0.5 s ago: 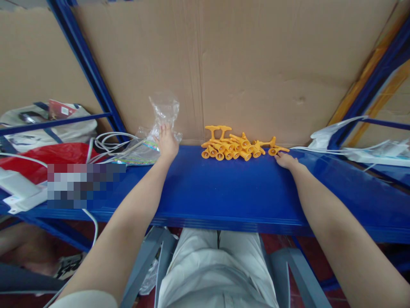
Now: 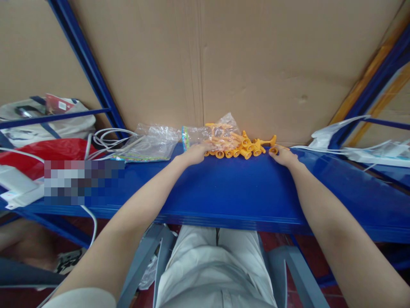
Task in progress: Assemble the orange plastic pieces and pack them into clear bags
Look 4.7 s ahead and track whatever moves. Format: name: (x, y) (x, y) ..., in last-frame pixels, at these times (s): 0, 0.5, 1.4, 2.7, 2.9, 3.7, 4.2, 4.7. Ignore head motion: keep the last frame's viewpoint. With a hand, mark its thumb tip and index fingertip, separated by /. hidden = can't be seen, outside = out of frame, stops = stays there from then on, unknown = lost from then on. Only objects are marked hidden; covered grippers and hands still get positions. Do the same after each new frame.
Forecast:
clear plastic bag with colorful header: (210, 137) (210, 139) (210, 147) (219, 149) (212, 148) (213, 141) (220, 145) (225, 147)
orange plastic T-handle: (275, 151) (283, 149) (284, 131) (233, 150) (231, 151) (216, 153) (219, 151) (218, 150)
left hand: (200, 154)/(217, 147) (198, 155)/(217, 151) (223, 157)/(234, 156) (233, 146)/(239, 146) (234, 150)/(239, 150) (196, 137)/(198, 138) (200, 138)/(207, 145) (202, 143)/(209, 146)
right hand: (269, 152)/(272, 148) (282, 155)/(288, 152) (285, 136)/(287, 133) (233, 154)/(231, 150) unknown

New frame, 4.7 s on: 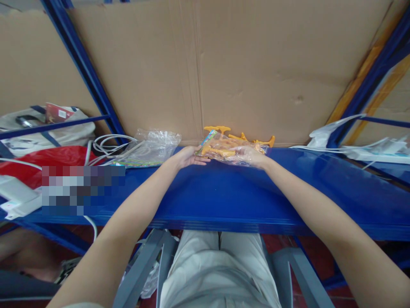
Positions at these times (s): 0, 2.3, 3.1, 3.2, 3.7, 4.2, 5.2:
clear plastic bag with colorful header: (224, 150) hidden (206, 153) (205, 153) (205, 151) (207, 152) (213, 154)
orange plastic T-handle: (217, 153) hidden (193, 157) (192, 157) (192, 156) (194, 156) (197, 157)
orange plastic T-handle: hidden (254, 147) (247, 127) (242, 140) (229, 145) (225, 148) (223, 146)
right hand: (226, 157)/(220, 153) (247, 148)/(249, 146) (255, 131)/(255, 125) (249, 137)/(248, 133) (236, 145)/(243, 141) (232, 149)/(237, 143) (230, 148)/(236, 143)

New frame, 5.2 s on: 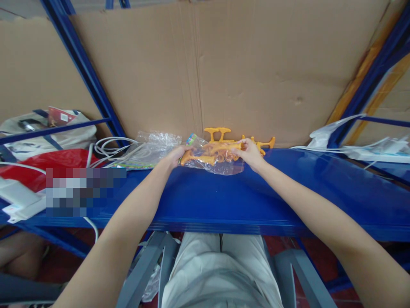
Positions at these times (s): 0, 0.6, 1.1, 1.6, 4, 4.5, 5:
clear plastic bag with colorful header: (213, 155) (216, 155) (214, 154) (220, 160) (172, 161) (194, 161) hidden
orange plastic T-handle: (198, 158) (202, 159) (199, 157) (209, 167) (165, 164) (186, 164) hidden
orange plastic T-handle: (224, 147) (221, 150) (220, 153) (218, 153) (168, 156) (190, 156) hidden
pile of orange plastic handles: (237, 150) (237, 150) (237, 150) (237, 150) (241, 150) (254, 151) (259, 152)
left hand: (193, 148)/(197, 148) (197, 148)/(202, 148) (193, 146)/(199, 146) (202, 150)/(208, 151) (157, 155)/(157, 158) (180, 155)/(177, 158) unknown
right hand: (230, 149)/(236, 144) (229, 157)/(229, 151) (225, 160)/(223, 149) (223, 157)/(222, 149) (207, 158)/(209, 155) (225, 159)/(225, 156) (232, 156)/(233, 152)

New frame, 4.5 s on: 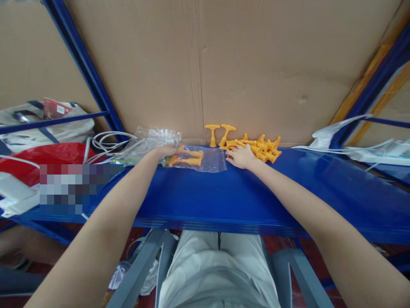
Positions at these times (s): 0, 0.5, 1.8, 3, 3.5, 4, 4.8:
clear plastic bag with colorful header: (194, 158) hidden (196, 159) (203, 160) stops
orange plastic T-handle: (186, 162) hidden hidden (195, 164) (194, 164) (196, 163) (198, 163)
orange plastic T-handle: (190, 153) hidden hidden (199, 157) (198, 157) (200, 156) hidden
orange plastic T-handle: hidden (229, 150) (227, 132) (218, 153) (213, 151) (207, 152) (205, 154)
right hand: (226, 157)/(226, 154) (233, 155)/(233, 150) (228, 144)/(229, 145) (228, 157)/(226, 155) (224, 152)/(220, 151) (216, 154)/(213, 151) (210, 162)/(204, 160)

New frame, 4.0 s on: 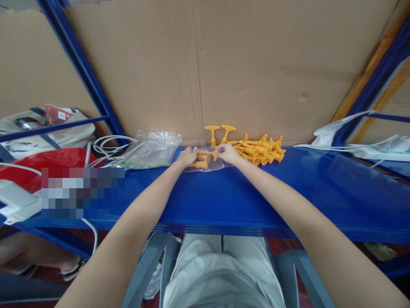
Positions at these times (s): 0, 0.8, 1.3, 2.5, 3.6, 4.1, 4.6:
orange plastic T-handle: hidden hidden hidden (240, 143) (230, 151) (220, 158) (209, 158)
right hand: (217, 155)/(214, 152) (211, 163)/(205, 162) (211, 165)/(203, 163) (241, 144)/(241, 136) (231, 156)/(227, 151) (226, 159)/(221, 156) (212, 160)/(209, 159)

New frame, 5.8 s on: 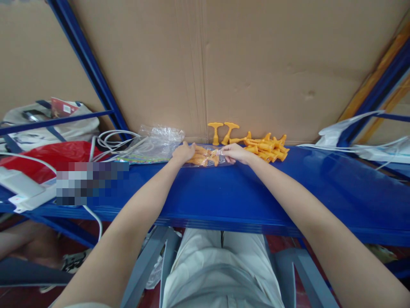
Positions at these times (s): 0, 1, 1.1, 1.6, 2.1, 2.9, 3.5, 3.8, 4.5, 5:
orange plastic T-handle: hidden hidden hidden (239, 152) (239, 151) (247, 149) (233, 158) (234, 156) (232, 155) (230, 156)
left hand: (193, 143)/(187, 146) (190, 147)/(188, 147) (190, 147)/(188, 148) (190, 147)/(187, 147) (191, 147)/(187, 147) (191, 146)/(188, 147) (190, 147)/(187, 147) (190, 147)/(187, 148) (195, 148)/(193, 149) (196, 148)/(195, 149)
right hand: (214, 153)/(221, 158) (219, 156)/(215, 156) (225, 150)/(221, 152) (245, 155)/(240, 150) (246, 150)/(244, 147) (245, 138)/(247, 130) (241, 160)/(240, 160) (244, 157)/(241, 157) (239, 154)/(237, 156) (234, 158)/(235, 159)

